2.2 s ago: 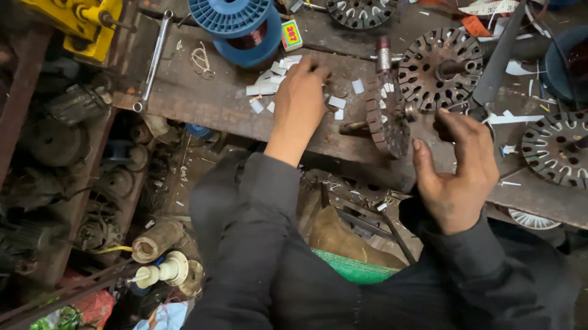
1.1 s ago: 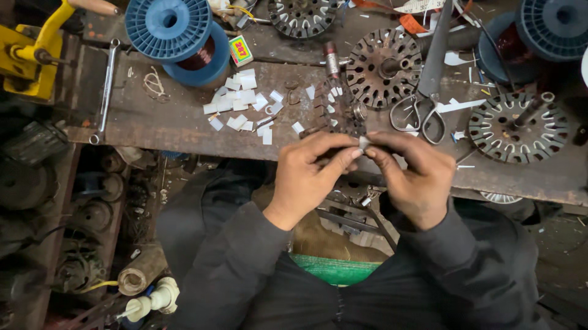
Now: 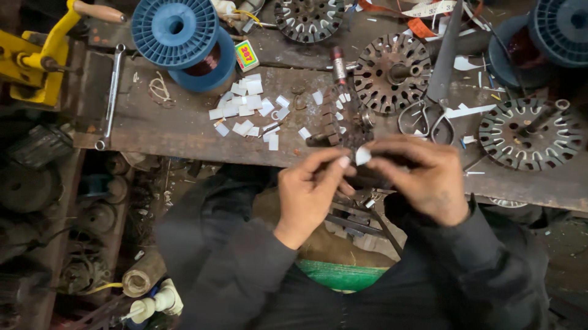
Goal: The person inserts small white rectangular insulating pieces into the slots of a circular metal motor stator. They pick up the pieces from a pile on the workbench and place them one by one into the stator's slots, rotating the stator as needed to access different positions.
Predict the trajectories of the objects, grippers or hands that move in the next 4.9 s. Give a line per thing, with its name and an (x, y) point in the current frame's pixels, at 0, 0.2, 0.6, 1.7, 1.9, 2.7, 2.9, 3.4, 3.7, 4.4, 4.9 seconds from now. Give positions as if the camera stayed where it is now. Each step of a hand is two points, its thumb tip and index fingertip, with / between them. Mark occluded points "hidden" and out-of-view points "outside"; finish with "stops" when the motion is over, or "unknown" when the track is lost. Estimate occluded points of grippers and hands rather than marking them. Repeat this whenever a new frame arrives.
slotted metal stator with shaft: (346, 119) (343, 125) (344, 122) (340, 120) (341, 117) (342, 117) (344, 114) (343, 122) (345, 120) (336, 125) (340, 116)
white insulating piece: (363, 156) (350, 136) (349, 136) (345, 137) (346, 136) (349, 135) hidden hidden hidden hidden hidden
left hand: (340, 164)/(342, 152) (327, 149)/(324, 135) (337, 148)/(334, 137) (322, 134)/(332, 133) (325, 143)/(334, 140) (333, 144)/(335, 138) (333, 141)/(334, 136) (329, 138)/(332, 134) (333, 139)/(336, 133) (232, 98)/(227, 80) (241, 81)/(239, 79)
right hand: (373, 161)/(374, 144) (364, 140)/(364, 130) (366, 151)/(354, 129) (354, 147)/(355, 129) (351, 149)/(354, 129) (355, 150)/(353, 133) (355, 146)/(355, 128) (345, 157)/(355, 128) (346, 153)/(356, 126) (363, 140)/(370, 122) (367, 136)/(370, 121)

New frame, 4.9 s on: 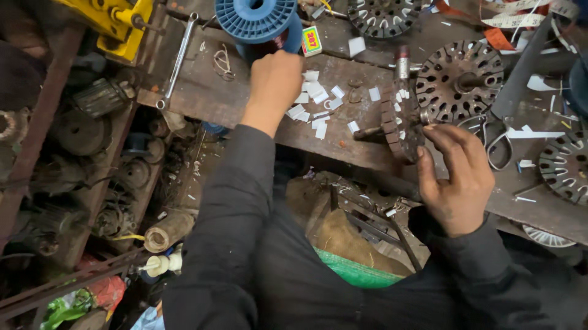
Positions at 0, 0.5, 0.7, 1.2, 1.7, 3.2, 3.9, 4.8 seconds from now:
slotted metal stator with shaft: (401, 124) (401, 126) (401, 128) (408, 127) (408, 127) (411, 133) (406, 134) (404, 131)
white insulating piece: hidden hidden hidden (422, 166) (432, 227) (398, 165) (406, 142) (399, 140)
flat white insulating piece: (356, 46) (354, 58) stops
left hand: (297, 73)/(295, 71) (304, 95)/(300, 85) (300, 105)/(300, 73) (408, 162)/(413, 146) (424, 221)/(431, 217) (393, 164)/(383, 146) (388, 156)/(380, 136) (370, 144)/(379, 137)
right hand: (423, 148)/(431, 133) (425, 148)/(429, 137) (425, 149)/(429, 138) (423, 176)/(436, 157) (432, 237)/(443, 218) (412, 164)/(413, 150) (415, 151)/(417, 133) (397, 166)/(409, 143)

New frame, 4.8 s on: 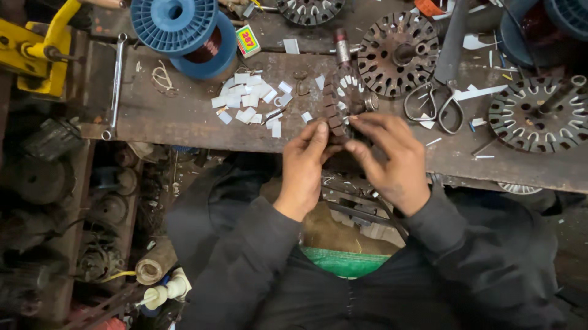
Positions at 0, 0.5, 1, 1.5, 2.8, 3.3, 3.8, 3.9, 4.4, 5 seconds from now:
slotted metal stator with shaft: (344, 110) (343, 111) (347, 112) (342, 109) (410, 105) (380, 109) (350, 109) (346, 109) (345, 115) (346, 118)
left hand: (323, 130)/(333, 121) (325, 134)/(329, 122) (326, 134)/(332, 124) (325, 127)/(327, 116) (388, 118)/(383, 112) (363, 131)/(367, 125) (341, 131)/(342, 135) (339, 134)/(341, 132) (331, 136)/(335, 129) (258, 100)/(249, 91)
right hand: (351, 146)/(355, 121) (338, 152)/(353, 117) (345, 150)/(353, 122) (349, 137)/(354, 114) (393, 145)/(412, 133) (371, 146)/(392, 128) (347, 148)/(361, 124) (346, 148)/(357, 125) (340, 147)/(356, 123) (356, 144)/(371, 125)

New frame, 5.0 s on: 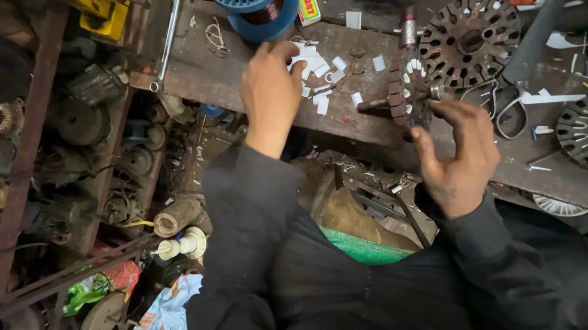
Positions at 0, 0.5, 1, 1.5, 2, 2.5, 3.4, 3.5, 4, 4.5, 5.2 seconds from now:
white insulating piece: hidden hidden (421, 148) (434, 160) (412, 169) (424, 114) (413, 116) (412, 116) (411, 117) (410, 118) (414, 113)
left hand: (312, 65)/(304, 54) (291, 58)/(293, 48) (402, 151)/(426, 131) (421, 162)/(426, 144) (402, 165)/(408, 155) (403, 137)/(374, 106) (388, 128)/(383, 102) (386, 126)/(383, 102) (388, 127)/(389, 108) (389, 128)/(390, 108) (385, 121)/(388, 111)
right hand: (414, 126)/(437, 108) (436, 120)/(449, 110) (434, 157)/(442, 145) (440, 169)/(462, 140) (425, 181)/(430, 164) (434, 123)/(439, 111) (416, 123)/(417, 106) (419, 126)/(423, 103) (432, 127)/(420, 112) (427, 123)/(424, 112) (431, 120)/(429, 105)

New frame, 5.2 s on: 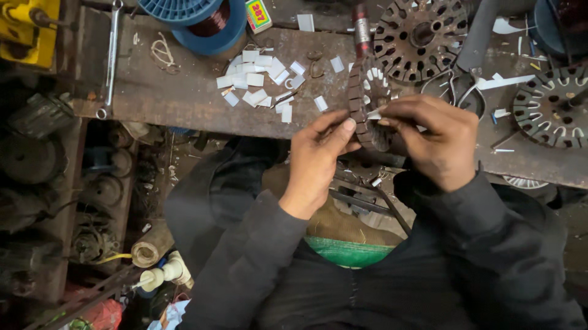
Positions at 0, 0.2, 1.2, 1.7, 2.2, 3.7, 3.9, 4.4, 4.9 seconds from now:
slotted metal stator with shaft: (371, 105) (371, 102) (367, 100) (360, 98) (365, 99) stops
white insulating piece: (374, 116) (372, 115) (368, 108) (356, 112) hidden hidden hidden hidden hidden
left hand: (349, 125)/(351, 114) (350, 124)/(353, 113) (344, 118)/(349, 109) (335, 116)/(343, 108) (337, 112)/(347, 111) (266, 64)/(266, 61) (260, 70)/(257, 51) (281, 83)/(283, 56) (251, 76)/(245, 59)
right hand: (392, 120)/(387, 106) (400, 122)/(383, 107) (386, 114)/(384, 99) (367, 126)/(369, 110) (349, 142)/(371, 109) (417, 104)/(449, 73) (436, 97)/(457, 72) (434, 99)/(446, 80) (437, 93)/(449, 76)

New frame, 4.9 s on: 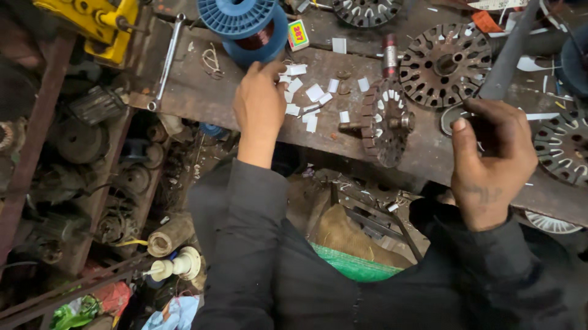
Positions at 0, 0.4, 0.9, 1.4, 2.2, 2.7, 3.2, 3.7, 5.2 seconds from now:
slotted metal stator with shaft: (385, 122) (385, 122) (385, 122) (385, 122) (385, 122) (392, 116) (396, 126) stops
white insulating piece: hidden hidden (407, 156) (400, 165) (391, 167) (388, 145) (388, 142) (389, 139) (390, 136)
left hand: (289, 88)/(286, 72) (300, 90)/(295, 82) (397, 160)/(403, 147) (392, 162)/(397, 151) (383, 166)/(386, 160) (382, 153)/(364, 124) (378, 145)/(369, 120) (363, 137)/(369, 127) (375, 155)/(376, 141)
right hand: (458, 119)/(471, 105) (457, 120)/(469, 106) (416, 161)/(419, 137) (406, 179)/(416, 159) (402, 171)/(404, 154) (397, 156)/(398, 139) (415, 166)/(392, 142) (400, 149)/(399, 132) (399, 137)/(402, 128)

